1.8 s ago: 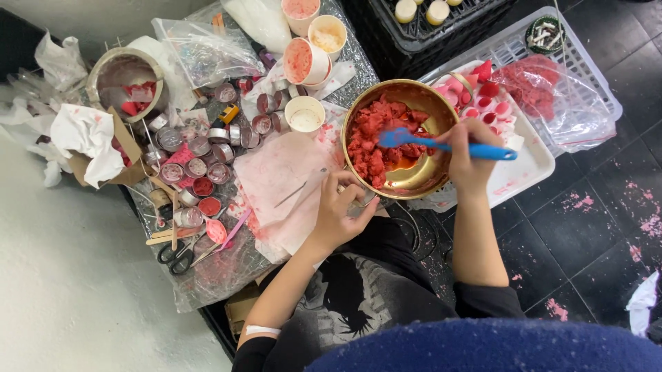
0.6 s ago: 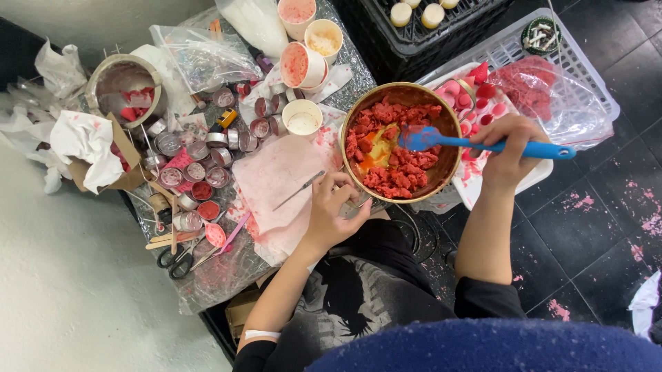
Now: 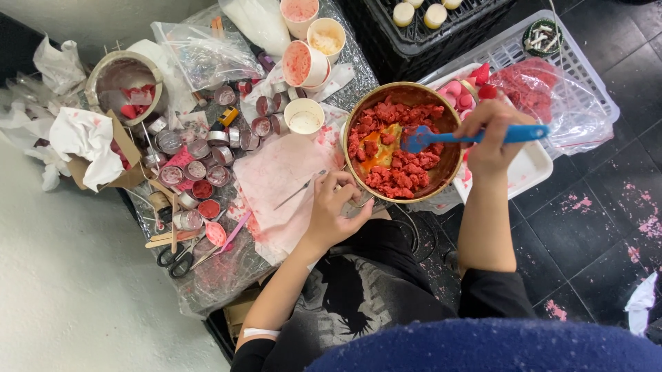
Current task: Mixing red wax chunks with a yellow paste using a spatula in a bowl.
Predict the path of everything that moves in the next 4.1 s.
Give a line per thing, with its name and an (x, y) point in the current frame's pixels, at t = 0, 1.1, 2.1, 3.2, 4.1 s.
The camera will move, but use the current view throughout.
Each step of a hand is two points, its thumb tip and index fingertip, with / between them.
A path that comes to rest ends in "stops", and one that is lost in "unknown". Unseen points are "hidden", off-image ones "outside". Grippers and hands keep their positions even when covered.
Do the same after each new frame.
blue silicone spatula: (471, 136) (449, 138) (423, 144) (428, 140) (425, 181)
right hand: (509, 112)/(474, 130) (468, 110)/(444, 136) (442, 120)/(422, 142) (432, 127)/(420, 137) (431, 183)/(428, 187)

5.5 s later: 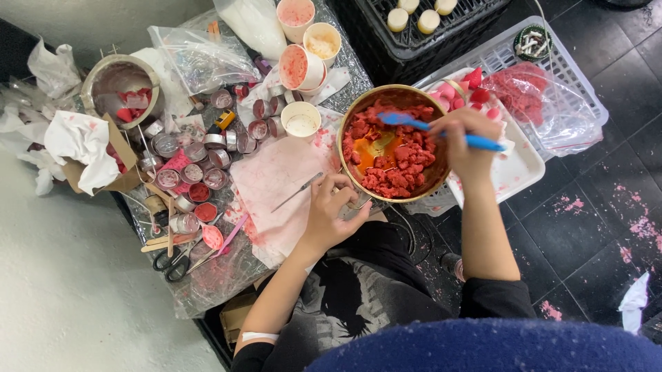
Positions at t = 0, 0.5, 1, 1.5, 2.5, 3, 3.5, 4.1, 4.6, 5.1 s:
blue silicone spatula: (439, 131) (453, 135) (424, 166) (443, 159) (445, 153) (448, 135) (471, 122) (450, 121) (469, 123) (455, 120)
right hand: (452, 113)/(439, 125) (480, 126)/(449, 133) (431, 150)/(422, 164) (443, 145)/(437, 164) (462, 141)/(440, 150) (473, 121)/(445, 131) (505, 97)/(472, 116) (443, 105)/(453, 115) (495, 101)/(497, 107) (485, 104)/(485, 103)

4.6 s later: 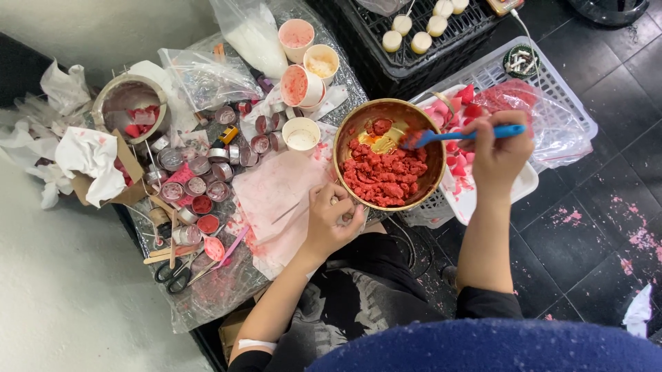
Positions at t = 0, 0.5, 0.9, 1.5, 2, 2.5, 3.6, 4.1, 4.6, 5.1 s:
blue silicone spatula: (463, 135) (450, 133) (468, 148) (473, 140) (481, 150) (440, 158) (459, 156) (479, 152) (458, 142) (437, 148)
left hand: (361, 210)/(347, 219) (361, 210)/(347, 218) (368, 219)/(352, 213) (364, 224)/(359, 217) (373, 231)/(359, 219) (378, 230)/(368, 222) (375, 229)/(363, 221) stops
right hand: (488, 114)/(489, 120) (478, 118)/(478, 116) (486, 137)/(476, 138) (511, 120)/(496, 124) (517, 129)/(506, 136) (473, 146)/(467, 146) (489, 145)/(482, 143) (512, 147)/(500, 142) (483, 133)/(473, 131) (470, 136)/(460, 134)

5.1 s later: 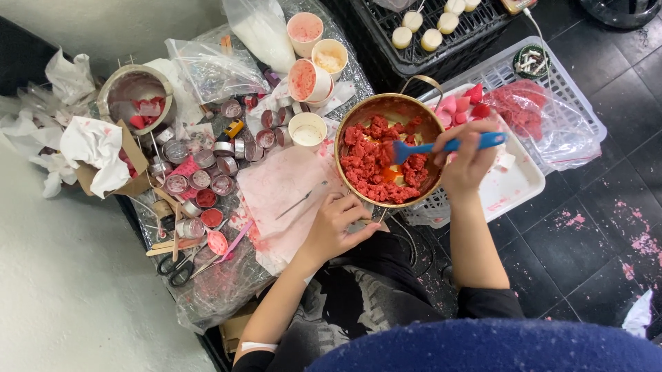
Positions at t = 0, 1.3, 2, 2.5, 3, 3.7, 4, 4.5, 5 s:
blue silicone spatula: (445, 147) (430, 152) (421, 161) (421, 166) (448, 164) (431, 169) (433, 156) (422, 169) (476, 158)
left hand: (377, 227)/(366, 222) (370, 225)/(359, 222) (354, 219)/(342, 219) (351, 214)/(340, 213) (353, 213)/(341, 213) (355, 213)/(341, 210) (354, 211)/(341, 209) (353, 212)/(341, 211) (357, 221)/(343, 210)
right hand: (478, 136)/(468, 133) (466, 137)/(455, 138) (443, 143)/(440, 145) (443, 148)/(447, 159) (461, 147)/(454, 163) (451, 154)/(443, 171) (455, 142)/(445, 161) (441, 153)/(435, 167) (496, 128)/(484, 155)

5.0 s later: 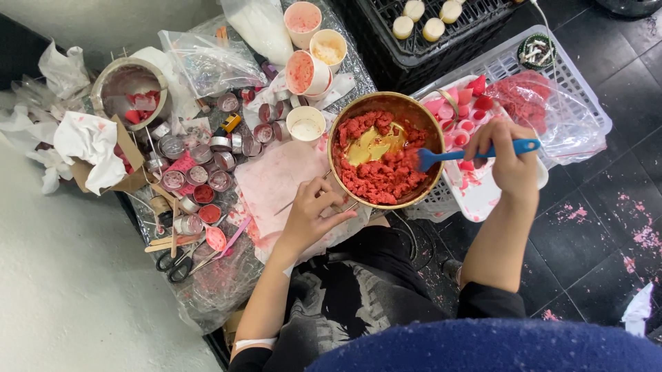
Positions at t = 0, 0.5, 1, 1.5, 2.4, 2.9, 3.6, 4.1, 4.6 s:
blue silicone spatula: (476, 153) (489, 136) (461, 156) (432, 172) (503, 157) (501, 155) (460, 144) (436, 157) (469, 130)
left hand: (353, 217)/(339, 206) (354, 218)/(341, 209) (357, 222)/(350, 210) (366, 224)/(361, 214) (361, 221)/(353, 212) stops
right hand: (497, 122)/(484, 150) (531, 112)/(521, 122) (494, 122)/(478, 141) (462, 159)/(437, 175) (562, 155)/(523, 154) (556, 154)/(518, 152) (532, 153)/(499, 153) (493, 141)/(468, 162) (544, 120)/(501, 135)

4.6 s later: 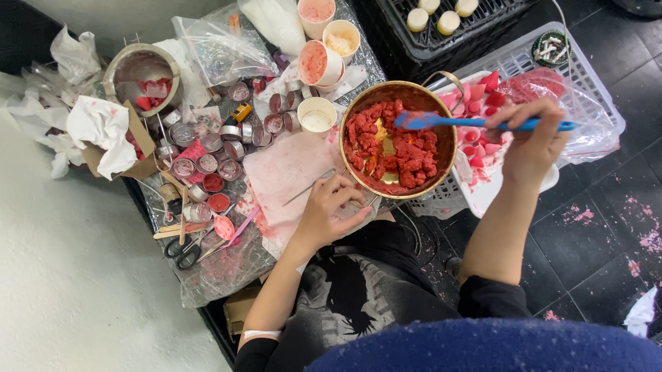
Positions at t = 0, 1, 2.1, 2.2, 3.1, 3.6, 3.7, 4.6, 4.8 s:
blue silicone spatula: (483, 123) (454, 164) (452, 145) (449, 152) (449, 151) (451, 134) (436, 150) (462, 138) (486, 119)
right hand: (562, 114)/(515, 128) (516, 146)/(482, 167) (524, 136)/(482, 150) (508, 135)/(473, 153) (511, 125)/(475, 147) (495, 118)/(471, 138) (488, 125)/(467, 144) (525, 116)/(493, 135) (544, 104)/(510, 119)

